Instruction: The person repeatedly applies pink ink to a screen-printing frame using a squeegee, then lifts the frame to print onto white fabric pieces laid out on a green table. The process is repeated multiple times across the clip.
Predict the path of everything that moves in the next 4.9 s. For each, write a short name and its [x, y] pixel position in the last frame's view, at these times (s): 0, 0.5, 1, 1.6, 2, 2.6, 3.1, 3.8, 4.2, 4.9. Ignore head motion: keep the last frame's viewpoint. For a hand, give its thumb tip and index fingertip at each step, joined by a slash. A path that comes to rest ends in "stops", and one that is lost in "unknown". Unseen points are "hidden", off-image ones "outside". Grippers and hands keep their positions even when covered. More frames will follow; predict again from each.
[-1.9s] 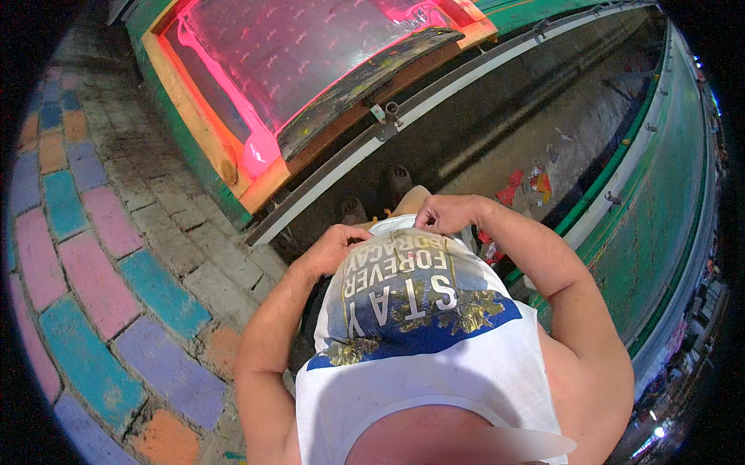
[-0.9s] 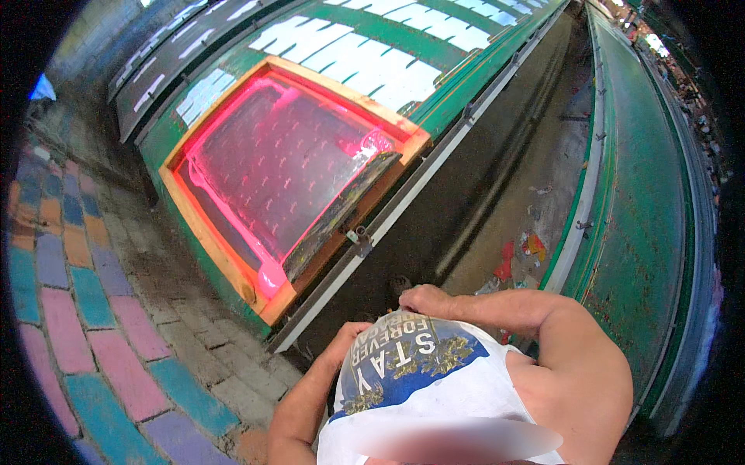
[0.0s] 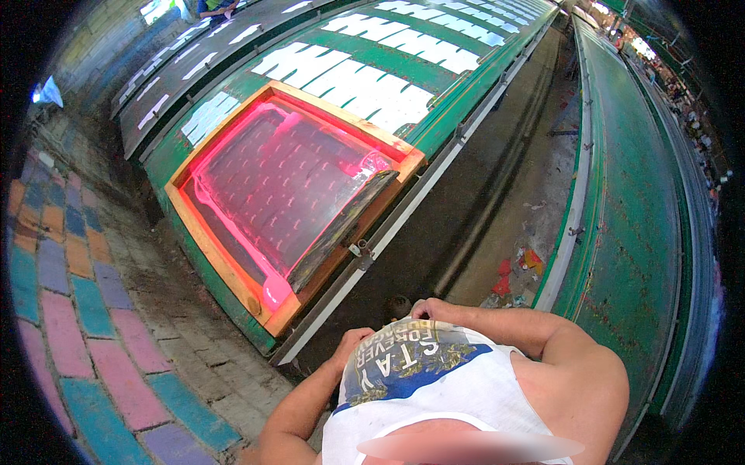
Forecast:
left hand: [376, 341]/[379, 344] [367, 345]/[372, 345] [368, 345]/[369, 342] [366, 347]/[364, 344] [367, 333]/[361, 335] [375, 346]/[368, 348] [372, 343]/[365, 346] [361, 332]/[355, 328] [356, 332]/[349, 331] [374, 349]/[366, 346]
right hand: [413, 332]/[414, 327] [396, 329]/[397, 325] [388, 329]/[392, 330] [397, 330]/[390, 331] [389, 326]/[385, 324] [394, 330]/[393, 326] [392, 326]/[392, 321] [400, 319]/[399, 315] [365, 332]/[360, 330] [392, 332]/[386, 325]

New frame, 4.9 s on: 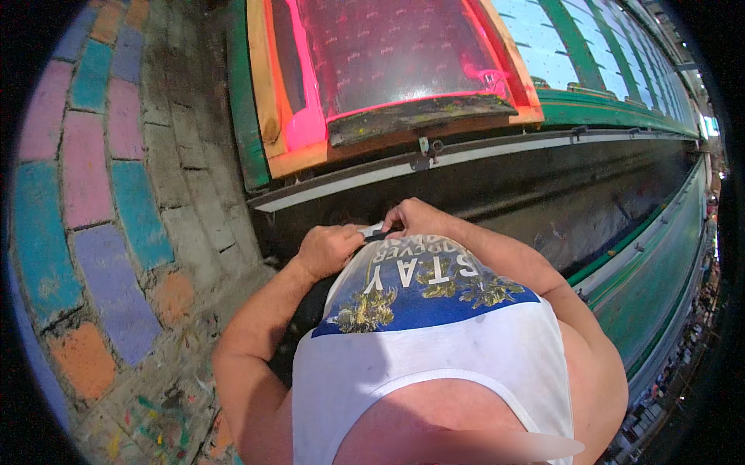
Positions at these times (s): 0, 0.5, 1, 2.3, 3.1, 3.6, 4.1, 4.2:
left hand: [362, 250]/[357, 242] [387, 240]/[381, 234] [380, 247]/[380, 239] [373, 255]/[381, 242] [355, 230]/[360, 223] [263, 94]/[239, 78] [259, 83]/[248, 84] [258, 85]/[247, 87]
right hand: [388, 243]/[386, 232] [417, 240]/[417, 237] [414, 242]/[418, 244] [420, 235]/[424, 237] [423, 216]/[423, 220] [520, 157]/[518, 149] [507, 71]/[505, 61] [494, 83]/[490, 73]

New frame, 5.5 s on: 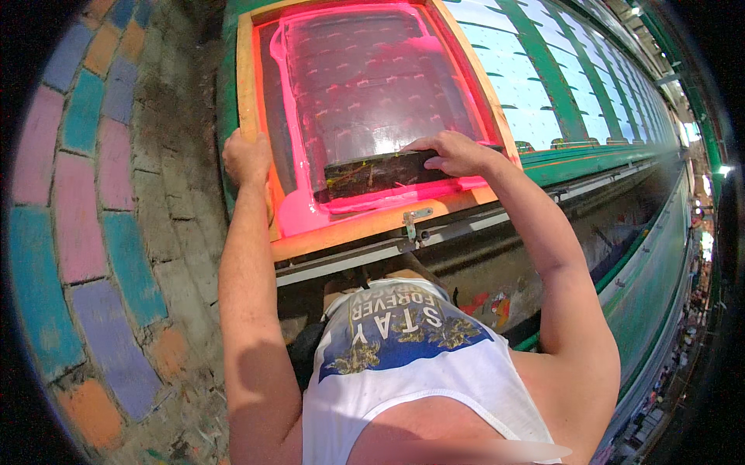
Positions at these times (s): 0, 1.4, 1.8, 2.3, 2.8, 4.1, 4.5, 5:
dark paint-stained squeegee: [407, 170] [354, 14] [361, 58] [408, 186] [395, 118] [397, 146] [404, 194] [411, 203]
left hand: [258, 133]/[248, 131] [252, 146]/[238, 145] [254, 142]/[238, 143] [260, 134]/[240, 133] [257, 137]/[236, 136] [259, 132]/[239, 130] [256, 129]/[236, 127] [241, 132]/[223, 146]
right hand: [430, 166]/[406, 150] [358, 13]/[349, 11] [370, 59]/[365, 57] [415, 193]/[405, 182] [401, 125]/[396, 119] [403, 147]/[390, 139] [402, 207]/[400, 189] [473, 188]/[473, 168]

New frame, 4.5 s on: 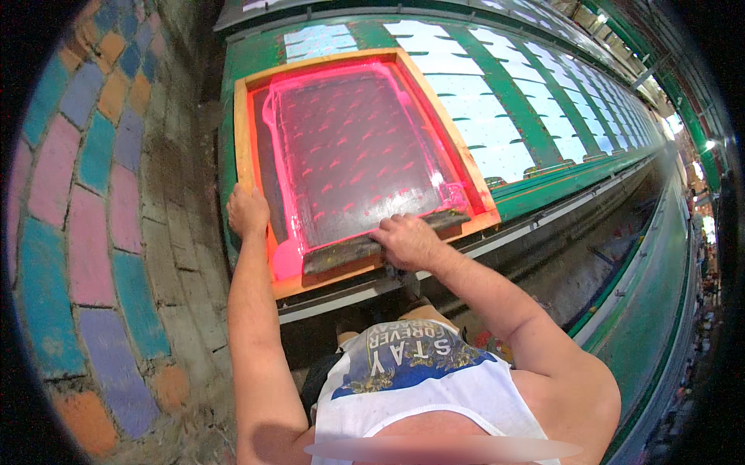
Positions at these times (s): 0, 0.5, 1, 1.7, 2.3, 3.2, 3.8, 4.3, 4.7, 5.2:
wooden screen-printing frame with pink ink: [353, 157] [357, 153] [352, 150] [372, 142] [449, 121] [462, 130] [479, 133] [473, 133] stops
dark paint-stained squeegee: [387, 241] [390, 248] [392, 248] [392, 248] [392, 248] [392, 248] [526, 203] [520, 185] [459, 102] [429, 68]
left hand: [255, 188]/[237, 186] [242, 191]/[226, 203] [242, 198]/[229, 210] [246, 198]/[240, 198] [350, 157]/[334, 156] [401, 150]/[383, 150] [414, 152]/[393, 148] [410, 152]/[389, 146] stops
right hand: [384, 252]/[381, 236] [446, 228]/[444, 210] [450, 173]/[456, 147] [468, 147]/[465, 124] [530, 140]/[526, 121] [538, 148]/[537, 129] [548, 205]/[534, 193] [529, 186]/[520, 183] [473, 101]/[466, 100] [440, 65]/[429, 63]

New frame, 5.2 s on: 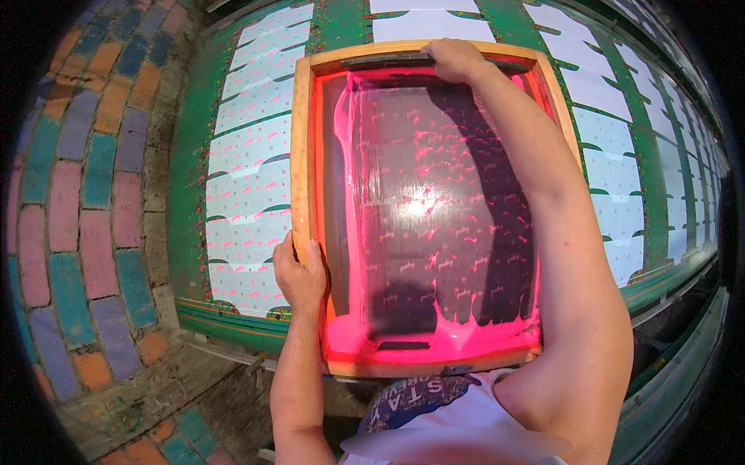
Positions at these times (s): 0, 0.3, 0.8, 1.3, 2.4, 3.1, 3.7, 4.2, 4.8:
wooden screen-printing frame with pink ink: [431, 203] [431, 203] [431, 203] [431, 203] [431, 203] [431, 203] [449, 199] [449, 203] [470, 196]
dark paint-stained squeegee: [433, 60] [444, 96] [460, 275] [467, 318] [459, 146] [461, 332] [465, 349] stops
left hand: [312, 243]/[293, 231] [313, 240]/[294, 228] [318, 228]/[297, 215] [317, 229]/[294, 214] [309, 235]/[289, 221] [314, 222]/[292, 207] [299, 218]/[281, 226] [306, 225]/[286, 234] [305, 227]/[294, 229]
right hand: [441, 63]/[426, 56] [452, 103]/[442, 95] [470, 280]/[457, 266] [478, 324]/[466, 314] [466, 152]/[457, 141] [454, 342]/[458, 327] [547, 314]/[556, 299] [560, 244]/[579, 215] [583, 241]/[594, 211]

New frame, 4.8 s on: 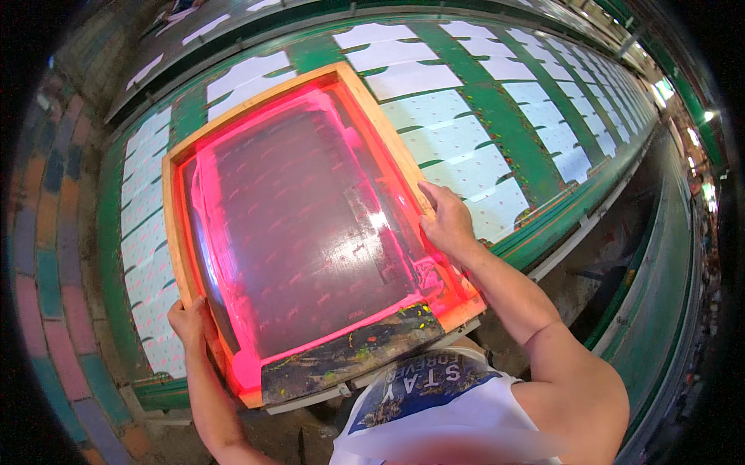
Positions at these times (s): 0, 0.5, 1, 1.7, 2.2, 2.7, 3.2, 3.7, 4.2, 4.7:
wooden screen-printing frame with pink ink: [305, 227] [383, 184] [435, 171] [449, 174] stops
dark paint-stained squeegee: [352, 355] [352, 355] [352, 355] [352, 355] [519, 251] [497, 197] [405, 97] [416, 125] [477, 212] [498, 254]
left hand: [200, 297]/[195, 302] [262, 261]/[251, 262] [340, 235]/[320, 240] [364, 228]/[343, 236] [371, 212]/[346, 209] [368, 213]/[343, 208] [363, 225]/[338, 220] [358, 226]/[334, 221] [358, 213]/[333, 210] [360, 213]/[332, 209]
right hand: [428, 217]/[425, 185] [498, 178]/[497, 151] [533, 168]/[534, 145] [550, 218]/[544, 199] [530, 249]/[514, 245] [508, 198]/[490, 198] [417, 94]/[404, 93] [432, 118]/[422, 115] [496, 211]/[482, 204] [517, 254]/[506, 245]

